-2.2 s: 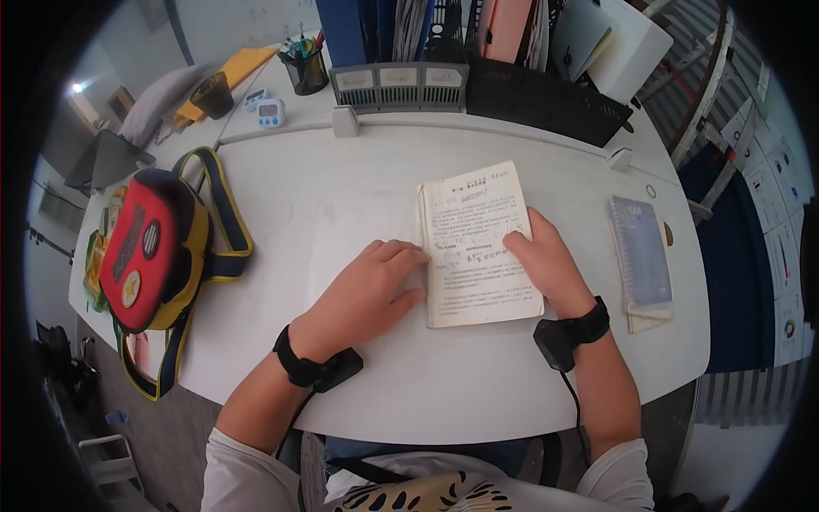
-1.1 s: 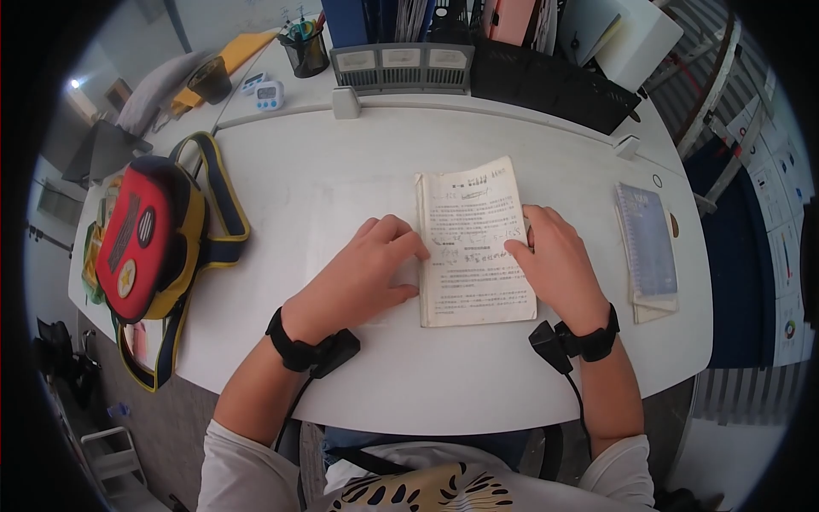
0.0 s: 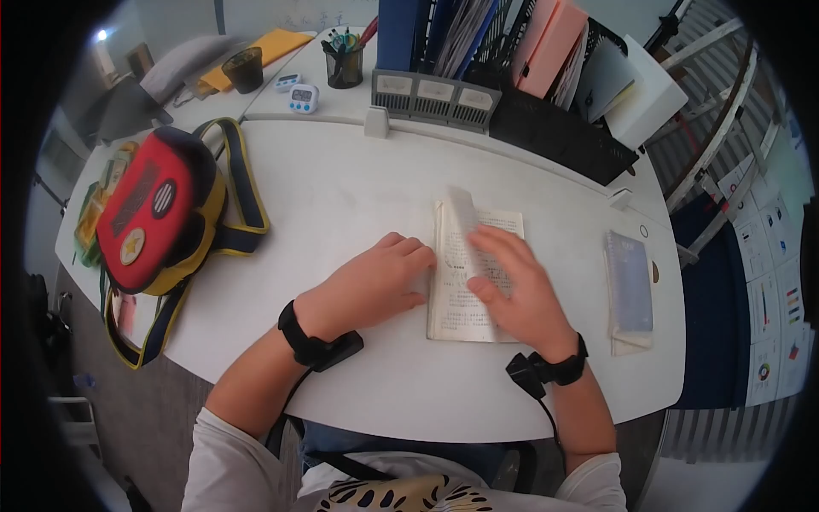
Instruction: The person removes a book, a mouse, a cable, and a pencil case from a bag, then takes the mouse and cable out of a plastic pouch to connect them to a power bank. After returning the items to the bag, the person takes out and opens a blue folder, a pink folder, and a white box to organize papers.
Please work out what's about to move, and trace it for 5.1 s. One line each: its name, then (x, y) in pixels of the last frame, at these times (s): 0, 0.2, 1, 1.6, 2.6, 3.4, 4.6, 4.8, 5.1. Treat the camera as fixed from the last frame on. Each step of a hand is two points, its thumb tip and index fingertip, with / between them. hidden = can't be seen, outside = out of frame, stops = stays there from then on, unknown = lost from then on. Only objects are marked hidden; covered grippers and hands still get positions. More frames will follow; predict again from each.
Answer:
worn paperback book: (476, 271) (470, 273) (459, 271) (451, 271) (439, 265) (427, 262) (434, 268) (451, 268) (481, 273)
clear plastic book cover: (369, 256) (369, 256) (366, 259) (364, 263) (372, 260) (370, 253) (376, 261) (371, 247) (454, 265)
left hand: (414, 301)/(430, 272) (387, 298)/(406, 270) (388, 298)/(392, 272) (388, 295)/(391, 285) (386, 290)/(389, 283) (387, 294)/(384, 294) (370, 268)/(350, 192) (351, 208)/(347, 177) (451, 273)/(447, 217)
right hand: (469, 283)/(475, 237) (426, 300)/(429, 261) (406, 291)/(410, 257) (408, 276)/(401, 244) (402, 296)/(398, 282) (385, 305)/(378, 287) (491, 279)/(509, 243) (502, 266)/(521, 240) (533, 239)/(524, 243)

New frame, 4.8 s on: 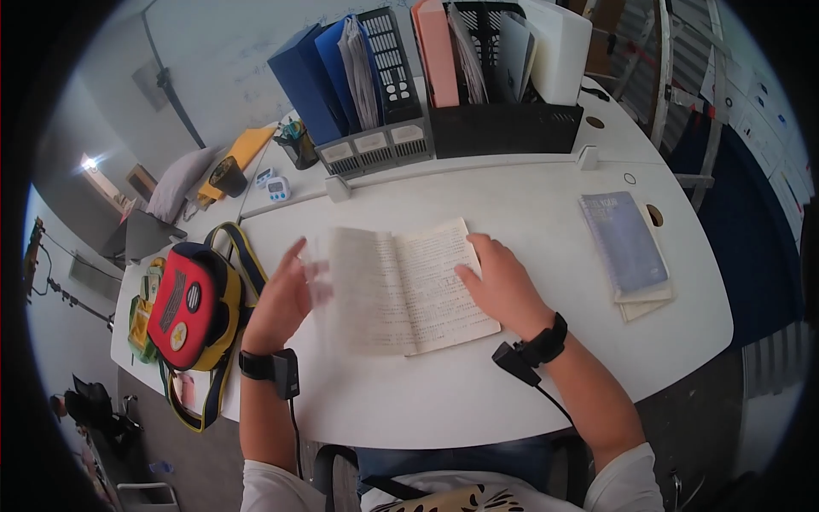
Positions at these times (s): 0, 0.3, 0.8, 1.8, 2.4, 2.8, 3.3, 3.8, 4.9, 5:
worn paperback book: (412, 289) (441, 286) (444, 287) (418, 280) (419, 277) (459, 283) (417, 287) (421, 293) (390, 296) (392, 297)
clear plastic book cover: (358, 292) (431, 286) (438, 287) (366, 279) (369, 274) (456, 283) (417, 287) (419, 293) (471, 289) (471, 291)
left hand: (311, 268)/(313, 244) (413, 294)/(396, 249) (390, 273)/(383, 258) (340, 276)/(372, 267) (362, 277)/(386, 263) (430, 304)/(434, 271) (374, 256)/(396, 252) (383, 256)/(429, 258) (381, 292)/(360, 246) (384, 302)/(367, 254)
right hand: (461, 273)/(473, 242) (475, 238)/(479, 244) (469, 257)/(478, 239) (404, 328)/(402, 291) (407, 300)/(404, 269) (483, 233)/(497, 226) (457, 255)/(440, 271) (436, 263)/(420, 267) (461, 294)/(466, 251) (465, 295)/(468, 253)

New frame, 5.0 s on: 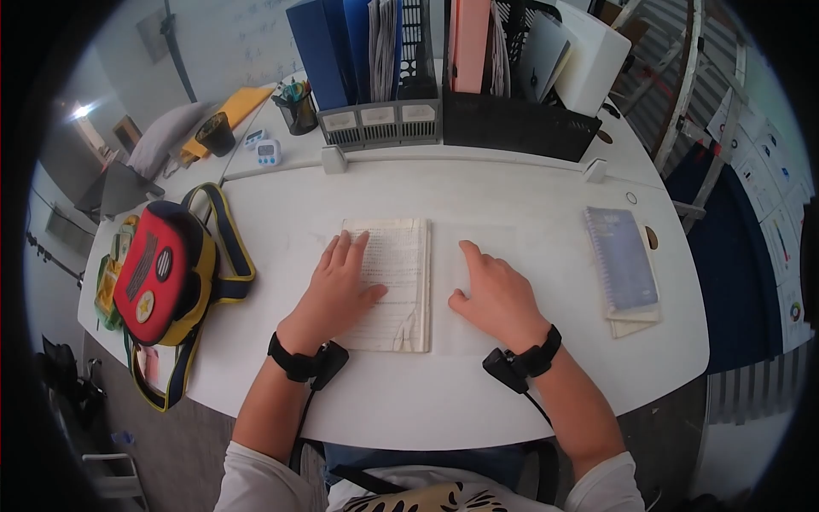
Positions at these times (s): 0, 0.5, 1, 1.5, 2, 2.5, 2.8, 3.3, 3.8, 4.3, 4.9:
worn paperback book: (384, 285) (392, 280) (399, 284) (404, 282) (412, 286) (427, 286) (428, 286) (424, 286) (434, 286) (443, 285) (445, 285)
clear plastic book cover: (470, 289) (474, 287) (490, 289) (499, 290) (497, 293) (494, 293) (493, 297) (492, 297) (494, 293) (498, 290) (490, 285)
left hand: (374, 291)/(362, 235) (387, 287)/(370, 207) (438, 321)/(440, 274) (452, 298)/(461, 265) (458, 315)/(469, 270) (469, 310)/(484, 276) (469, 311)/(482, 280) (468, 310)/(475, 273) (478, 302)/(482, 267) (468, 289)/(484, 268) (418, 265)/(426, 241)
right hand: (462, 292)/(471, 249) (477, 280)/(466, 260) (475, 281)/(477, 274) (468, 310)/(479, 307) (483, 328)/(477, 327) (513, 259)/(527, 233) (517, 252)/(530, 230) (518, 252)/(519, 240) (523, 248)/(533, 227) (525, 251)/(535, 232) (548, 219)/(492, 231)

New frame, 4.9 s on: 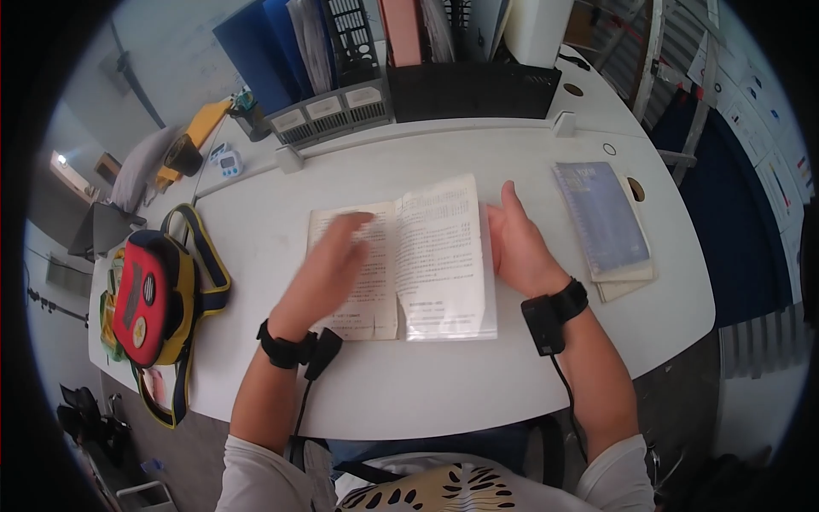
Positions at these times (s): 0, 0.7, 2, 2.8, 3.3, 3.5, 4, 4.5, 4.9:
worn paperback book: (402, 266) (375, 265) (164, 311) hidden hidden hidden hidden hidden hidden
clear plastic book cover: (448, 261) (372, 265) (164, 311) hidden hidden hidden hidden hidden hidden
purple spiral notebook: (603, 216) (603, 216) (603, 216) (603, 216) (600, 204) (587, 200) (413, 255) (413, 253) (397, 259)
clear plastic notebook cover: (604, 220) (604, 220) (604, 220) (604, 220) (599, 205) (586, 200) (410, 256) (410, 252) (387, 257)
left hand: (370, 250)/(375, 224) (312, 232)/(323, 223) (97, 307)/(95, 303) (221, 366)/(233, 348) (392, 307)/(408, 305) (358, 273)/(370, 262) (354, 273)/(363, 253) (361, 277)/(369, 261) (358, 266)/(373, 264)
right hand: (502, 181)/(447, 203) (403, 319)/(398, 279) (196, 309)/(194, 299) (410, 211)/(413, 181) (595, 241)/(603, 220) (575, 235)/(584, 222) (440, 262)/(462, 246) (449, 244)/(458, 238) (383, 250)/(389, 230)

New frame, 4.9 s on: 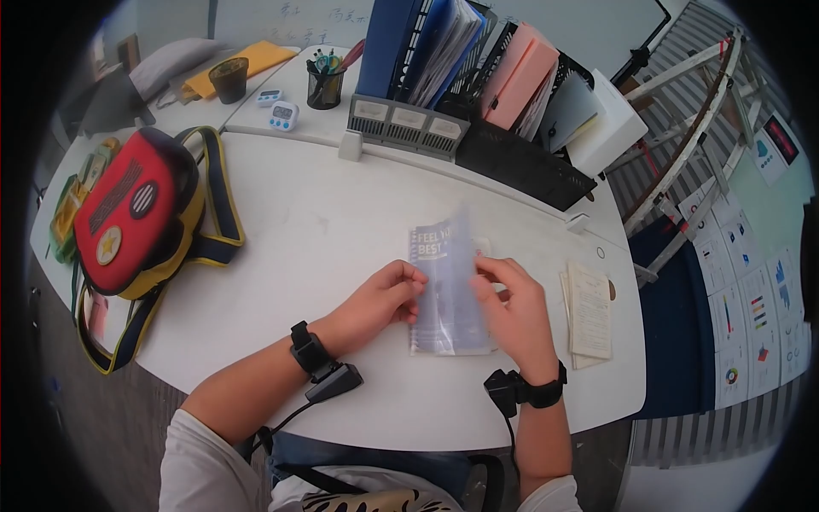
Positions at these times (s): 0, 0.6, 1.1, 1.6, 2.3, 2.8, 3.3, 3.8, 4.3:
purple spiral notebook: (449, 288) (417, 277) (420, 285) (421, 295) (434, 301) (448, 305) (475, 305) (463, 306) (431, 274)
clear plastic notebook cover: (449, 284) (374, 277) (371, 281) (366, 289) (357, 288) (354, 288) (348, 265) (348, 259) (369, 268)
left hand: (418, 283)/(426, 285) (371, 220)/(376, 223) (358, 205)/(368, 220) (350, 213)/(353, 234) (351, 238)/(349, 251) (349, 247)/(347, 255) (331, 224)/(317, 231) (391, 295)/(398, 261) (371, 233)/(376, 219)
right hand: (471, 281)/(472, 265) (419, 242)/(420, 221) (430, 246)/(428, 236) (429, 248)/(429, 249) (422, 247)/(421, 253) (429, 238)/(424, 248) (491, 208)/(450, 238) (476, 255)/(479, 261) (459, 242)/(445, 250)

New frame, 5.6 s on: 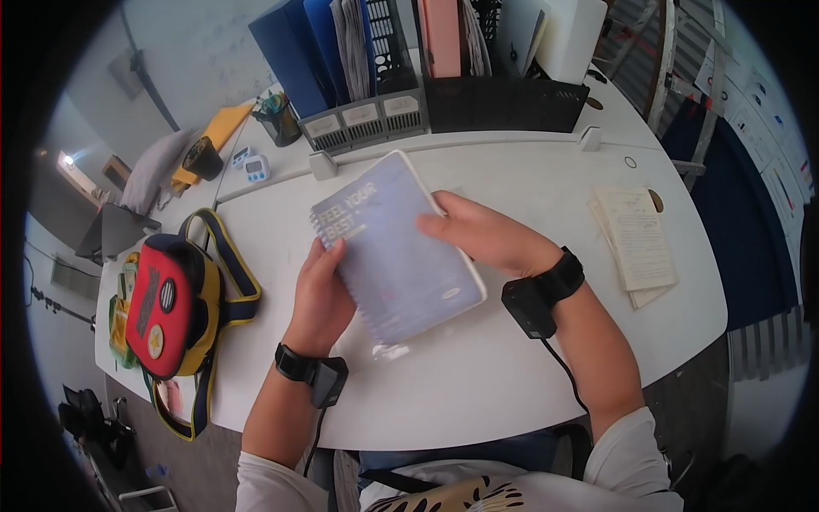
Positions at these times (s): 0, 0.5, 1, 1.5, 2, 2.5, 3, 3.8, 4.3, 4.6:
purple spiral notebook: (399, 247) (445, 237) (444, 247) (434, 247) (420, 259) (417, 257) (404, 265) (406, 265) (409, 262) (395, 270)
clear plastic notebook cover: (384, 288) (358, 296) (356, 300) (354, 307) (354, 307) (343, 306) (338, 305) stops
left hand: (333, 234)/(356, 218) (403, 311)/(401, 267) (398, 304)/(399, 261) (398, 304)/(401, 260) (395, 309)/(396, 264) (364, 318)/(366, 282) (362, 313)/(356, 289) (358, 302)/(352, 279) (356, 295)/(345, 271) (352, 294)/(342, 270)
right hand: (414, 217)/(408, 210) (462, 201)/(450, 195) (453, 222)/(458, 206) (451, 216)/(458, 197) (396, 303)/(383, 247) (391, 291)/(382, 274) (393, 285)/(370, 278) (390, 275)/(372, 276) (365, 284)/(359, 279) (366, 277)/(348, 274)

